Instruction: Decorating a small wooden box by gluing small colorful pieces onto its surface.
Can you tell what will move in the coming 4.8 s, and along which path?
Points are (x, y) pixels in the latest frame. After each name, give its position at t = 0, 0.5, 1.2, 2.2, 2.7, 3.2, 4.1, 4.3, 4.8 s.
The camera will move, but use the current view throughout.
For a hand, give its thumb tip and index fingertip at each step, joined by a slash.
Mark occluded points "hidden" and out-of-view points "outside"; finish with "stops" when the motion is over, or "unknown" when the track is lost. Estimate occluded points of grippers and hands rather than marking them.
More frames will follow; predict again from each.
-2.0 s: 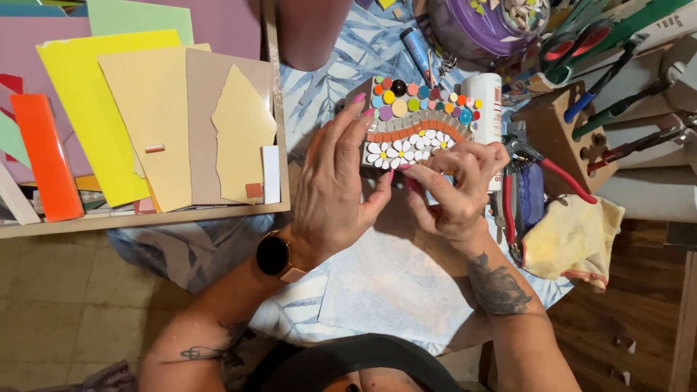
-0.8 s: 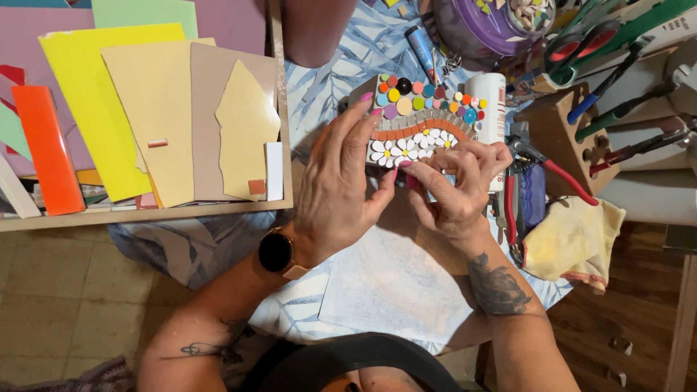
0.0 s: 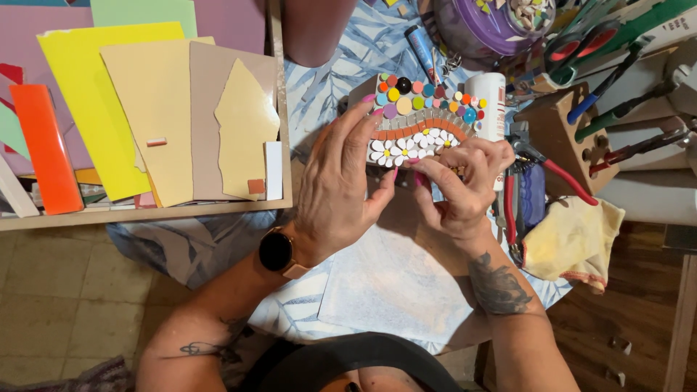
long thin wooden skewer: hidden hidden hidden hidden (681, 190) (591, 170) stops
left hand: (390, 164)/(378, 113) (389, 163)/(380, 112) (386, 164)/(380, 112) (406, 194)/(413, 160) (428, 232)/(411, 166) (420, 225)/(413, 158) (424, 221)/(415, 154) stops
right hand: (423, 173)/(413, 160) (413, 175)/(405, 160) (414, 173)/(405, 159) (448, 195)/(458, 206) (592, 180)/(603, 185) (485, 156)/(471, 155) (481, 154)/(464, 157) stops

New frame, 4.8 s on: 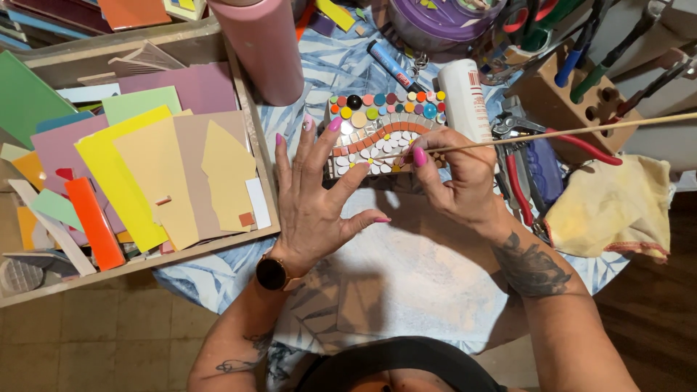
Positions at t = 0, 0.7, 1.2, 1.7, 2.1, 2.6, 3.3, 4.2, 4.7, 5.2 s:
long thin wooden skewer: (536, 136) (536, 144) (538, 145) (496, 76) (445, 114) stops
left hand: (389, 219)/(370, 164) (388, 221)/(369, 165) (388, 220)/(355, 161) (343, 193)/(331, 160) (332, 195)/(318, 165) stops
right hand: (417, 151)/(411, 155) (418, 155)/(414, 157) (420, 158)/(414, 159) (471, 142)/(475, 158) (464, 143)/(475, 137) (383, 168)/(381, 156) (377, 167)/(377, 155) (379, 164)/(378, 153) (376, 165)/(377, 155) (373, 166)/(375, 154)

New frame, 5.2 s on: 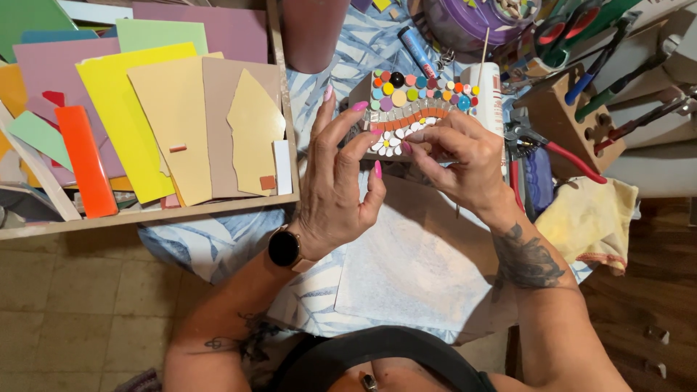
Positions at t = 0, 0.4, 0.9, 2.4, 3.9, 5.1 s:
tiny round yellow mosaic piece: hidden hidden hidden (440, 267) hidden (421, 277)
left hand: (373, 164)/(374, 132) (373, 165)/(375, 133) (373, 165)/(375, 133) (444, 263)/(447, 286) (407, 318)/(408, 294) (417, 305)/(425, 287)
right hand: (408, 145)/(414, 133) (407, 143)/(412, 135) (410, 146)/(413, 136) (452, 272)/(460, 274) (428, 271)/(426, 278) (433, 281)/(428, 292)

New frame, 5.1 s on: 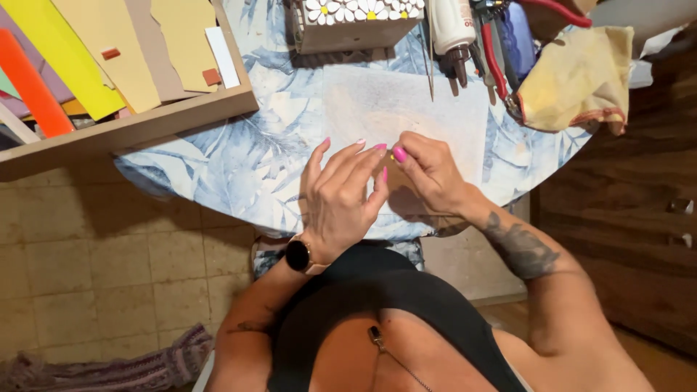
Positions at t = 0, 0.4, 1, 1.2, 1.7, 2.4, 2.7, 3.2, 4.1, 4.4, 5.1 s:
left hand: (383, 172)/(386, 152) (379, 165)/(383, 155) (376, 171)/(368, 148) (366, 182)/(359, 155) (365, 183)/(360, 156) (380, 165)/(384, 145) (380, 165)/(383, 151) (379, 166)/(381, 155) (357, 175)/(351, 153) (391, 169)/(393, 150) (379, 170)/(384, 162)
right hand: (400, 152)/(401, 169) (388, 150)/(387, 170) (381, 146)/(381, 153) (357, 110)/(368, 112) (370, 150)/(378, 146) (388, 151)/(391, 167) (387, 151)/(385, 165) (384, 151)/(381, 166) (405, 164)/(409, 157) (399, 154)/(398, 170) (386, 158)/(382, 174)

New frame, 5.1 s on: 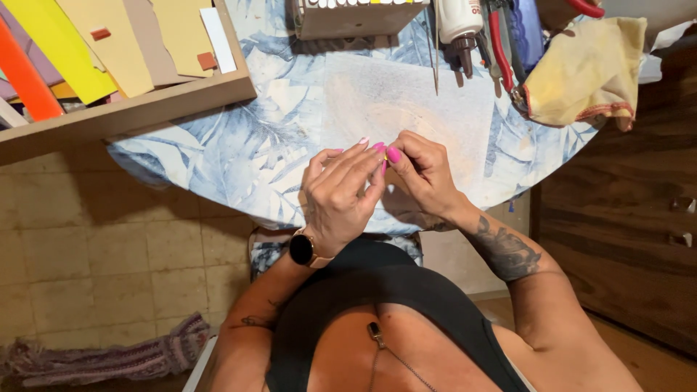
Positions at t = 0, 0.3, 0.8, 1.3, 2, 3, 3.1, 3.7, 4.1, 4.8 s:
left hand: (382, 163)/(387, 155) (379, 165)/(382, 156) (378, 169)/(382, 158) (362, 182)/(349, 153) (363, 183)/(351, 153) (380, 164)/(384, 155) (379, 162)/(382, 156) (365, 176)/(361, 156) (359, 179)/(358, 158) (388, 170)/(393, 153)
right hand: (389, 150)/(385, 168) (386, 150)/(382, 172) (385, 154)/(380, 171) (384, 161)/(387, 158) (415, 174)/(408, 162) (388, 151)/(382, 166) (386, 153)/(382, 165) (363, 122)/(371, 121) (353, 130)/(362, 126) (400, 154)/(401, 170)

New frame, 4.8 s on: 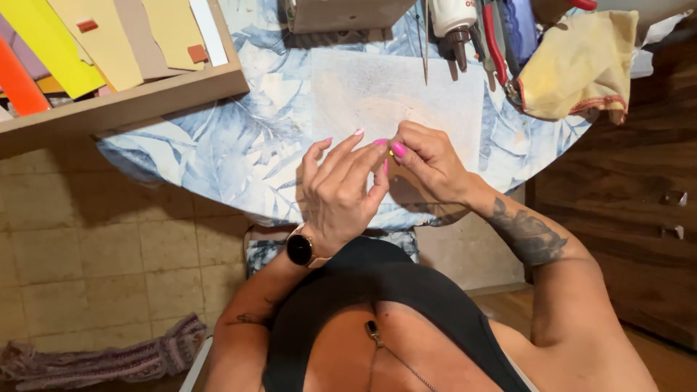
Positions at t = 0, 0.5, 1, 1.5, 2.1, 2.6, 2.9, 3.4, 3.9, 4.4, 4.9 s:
tiny round yellow mosaic piece: (390, 154) (384, 153) hidden hidden (377, 160) (380, 157) (378, 154) (377, 157) (370, 156) hidden hidden
left hand: (383, 164)/(387, 147) (380, 159)/(383, 155) (355, 160)/(347, 140) (353, 166)/(347, 143) (370, 171)/(379, 149) (374, 168)/(379, 151) (372, 166)/(378, 147) (375, 165)/(378, 151) (368, 165)/(370, 152) (340, 174)/(341, 151) (354, 177)/(342, 149)
right hand: (394, 148)/(396, 164) (390, 145)/(388, 161) (360, 129)/(367, 124) (361, 154)/(368, 147) (386, 157)/(371, 165) (387, 154)/(370, 161) (388, 153)/(372, 161) (383, 154)/(370, 163) (376, 154)/(367, 163) (327, 87)/(343, 98) (352, 134)/(360, 134)

